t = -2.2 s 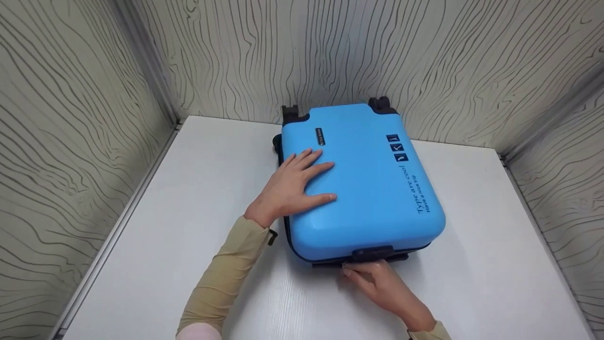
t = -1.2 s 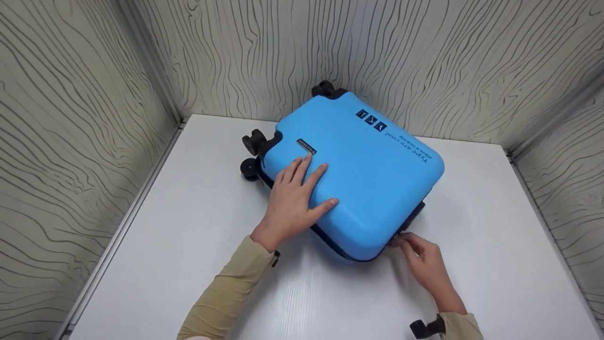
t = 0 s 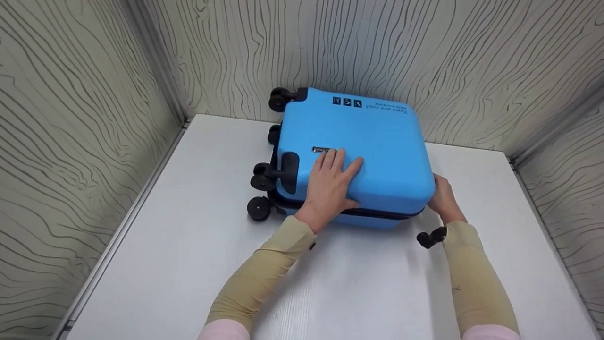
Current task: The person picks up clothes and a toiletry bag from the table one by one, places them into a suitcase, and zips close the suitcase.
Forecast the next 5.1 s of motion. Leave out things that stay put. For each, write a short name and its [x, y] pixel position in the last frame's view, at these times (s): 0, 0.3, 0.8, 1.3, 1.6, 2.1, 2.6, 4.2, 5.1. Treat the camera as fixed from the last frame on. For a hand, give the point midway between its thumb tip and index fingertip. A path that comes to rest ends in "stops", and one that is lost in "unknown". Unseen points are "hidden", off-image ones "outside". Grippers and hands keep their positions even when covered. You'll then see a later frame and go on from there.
left hand: [367, 190] [368, 189] [367, 188] [367, 188] [367, 187] [364, 189] [418, 206] [408, 199] [329, 179]

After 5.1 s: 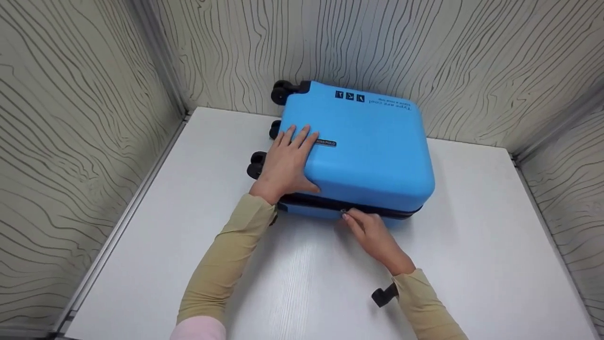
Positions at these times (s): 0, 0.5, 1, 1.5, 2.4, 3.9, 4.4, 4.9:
left hand: [328, 170] [336, 182] [358, 201] [374, 214] [336, 186] unknown
right hand: [351, 229] [367, 224] [393, 214] [406, 207] [406, 210] [372, 249] [382, 249] [408, 238]

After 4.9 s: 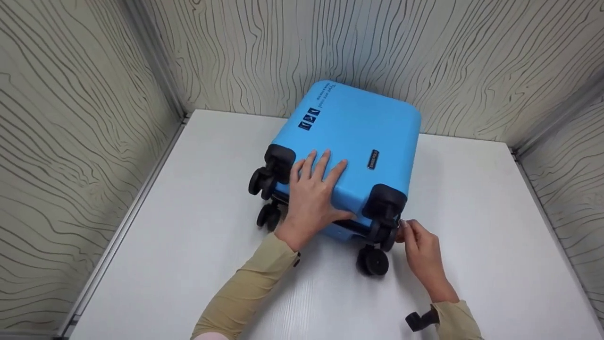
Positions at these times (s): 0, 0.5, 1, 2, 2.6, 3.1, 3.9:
blue hard-shell suitcase: [346, 155] [352, 154] [356, 153] stops
left hand: [357, 196] [370, 193] [370, 190] [373, 188] [371, 189] [340, 179] [325, 158]
right hand: [407, 235] [429, 214] [437, 216] [404, 238] [360, 234] [363, 234] [380, 233]

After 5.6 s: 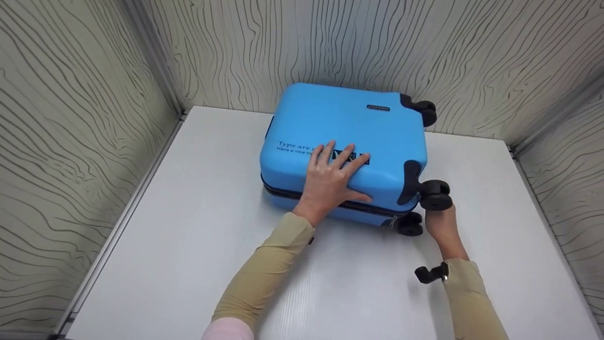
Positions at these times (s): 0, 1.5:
left hand: [377, 186] [387, 177]
right hand: [433, 201] [391, 222]

